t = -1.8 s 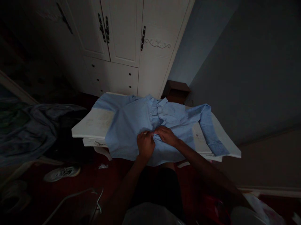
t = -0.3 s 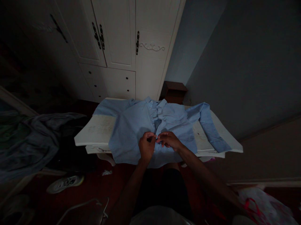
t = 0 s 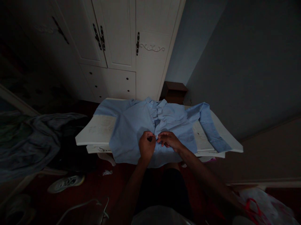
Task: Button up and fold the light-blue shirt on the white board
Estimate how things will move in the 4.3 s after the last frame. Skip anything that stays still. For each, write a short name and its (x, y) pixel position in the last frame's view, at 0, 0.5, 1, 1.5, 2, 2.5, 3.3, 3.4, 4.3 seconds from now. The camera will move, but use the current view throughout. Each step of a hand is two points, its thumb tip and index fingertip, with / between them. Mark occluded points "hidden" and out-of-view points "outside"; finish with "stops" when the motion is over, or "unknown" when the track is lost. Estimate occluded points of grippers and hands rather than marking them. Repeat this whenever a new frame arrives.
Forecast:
left hand: (153, 136)/(153, 135) (144, 139)/(141, 132) (138, 142)/(135, 134) (152, 126)/(154, 125) (152, 126)/(155, 127) (153, 125)/(155, 126) (154, 128)/(155, 124) (154, 127)/(155, 124) (152, 126)/(154, 122)
right hand: (158, 138)/(158, 139) (167, 137)/(168, 129) (177, 144)/(179, 132) (163, 126)/(156, 124) (157, 126)/(156, 127) (156, 127)/(154, 127) (156, 125)/(153, 127) (156, 124)/(154, 127) (159, 122)/(157, 121)

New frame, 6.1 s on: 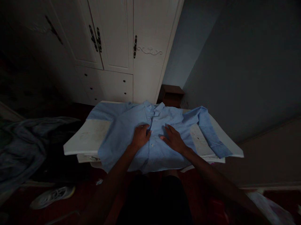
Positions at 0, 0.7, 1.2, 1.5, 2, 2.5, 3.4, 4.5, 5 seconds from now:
left hand: (150, 131)/(151, 127) (152, 142)/(145, 129) (152, 141)/(145, 128) (150, 143)/(145, 130) (145, 130)/(143, 127) (149, 124)/(153, 123) (151, 122)/(152, 122) stops
right hand: (161, 137)/(163, 128) (169, 142)/(171, 131) (171, 144)/(172, 132) (171, 144)/(172, 133) (173, 140)/(171, 131) (161, 122)/(152, 119) (153, 121)/(152, 123) stops

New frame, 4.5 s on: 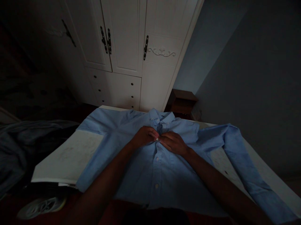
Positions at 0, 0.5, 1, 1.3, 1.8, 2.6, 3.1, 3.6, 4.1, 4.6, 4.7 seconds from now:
left hand: (155, 140)/(158, 138) (156, 140)/(158, 137) (160, 143)/(160, 134) (158, 143)/(161, 131) (157, 141)/(159, 130) (160, 139)/(160, 130) (160, 139)/(162, 130) (162, 139)/(163, 132) (161, 136)/(158, 141) (158, 137)/(157, 141) (158, 138)/(156, 141)
right hand: (160, 141)/(158, 141) (160, 141)/(158, 140) (160, 141)/(159, 139) (160, 141)/(159, 140) (162, 139)/(160, 138) (163, 135)/(166, 137) (165, 138)/(164, 139) (164, 140)/(163, 140) (162, 140)/(163, 140) stops

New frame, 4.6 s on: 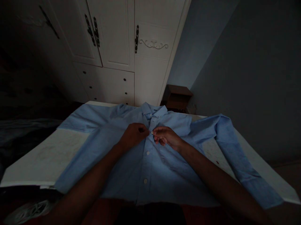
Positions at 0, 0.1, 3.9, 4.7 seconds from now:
light-blue button-up shirt: (148, 152) (148, 152) (152, 169) (154, 168)
left hand: (148, 131)/(147, 135) (148, 132)/(147, 136) outside outside/(71, 223)
right hand: (152, 134)/(154, 134) (152, 135)/(153, 135) (207, 133)/(211, 127) (194, 155)/(187, 149)

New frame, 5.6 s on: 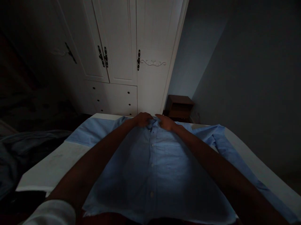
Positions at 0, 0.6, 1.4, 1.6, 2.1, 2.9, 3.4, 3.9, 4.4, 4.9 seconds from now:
left hand: (147, 122)/(153, 120) (149, 119)/(149, 118) (149, 131)/(150, 131) (150, 130)/(151, 130) (150, 130)/(153, 130) (150, 130)/(154, 131) (154, 133)/(154, 132) (151, 132)/(153, 132) (150, 132)/(153, 129) (150, 133)/(153, 125)
right hand: (160, 123)/(154, 116) (161, 121)/(157, 120) (153, 129)/(153, 131) (153, 130)/(152, 131) (153, 131)/(150, 131) (153, 131)/(150, 131) (154, 132)/(151, 131) (154, 130)/(152, 132) (154, 130)/(151, 130) (154, 129)/(151, 129)

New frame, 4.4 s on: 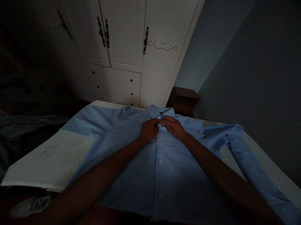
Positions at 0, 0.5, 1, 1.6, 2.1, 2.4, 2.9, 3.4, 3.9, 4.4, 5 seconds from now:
left hand: (157, 126)/(161, 122) (157, 127)/(161, 119) (158, 126)/(161, 120) (157, 125)/(158, 120) (157, 125)/(160, 121) (158, 126)/(161, 122) (159, 124)/(161, 123) (158, 122)/(159, 125) (157, 124)/(158, 126) (155, 124)/(156, 121) (155, 124)/(155, 118)
right hand: (163, 124)/(159, 124) (162, 124)/(159, 123) (164, 123)/(159, 123) (164, 124)/(162, 125) (163, 126)/(162, 125) (162, 126)/(163, 125) (163, 125)/(163, 125) (163, 125)/(163, 125) (161, 126)/(162, 126) (163, 122)/(165, 120) (171, 125)/(174, 118)

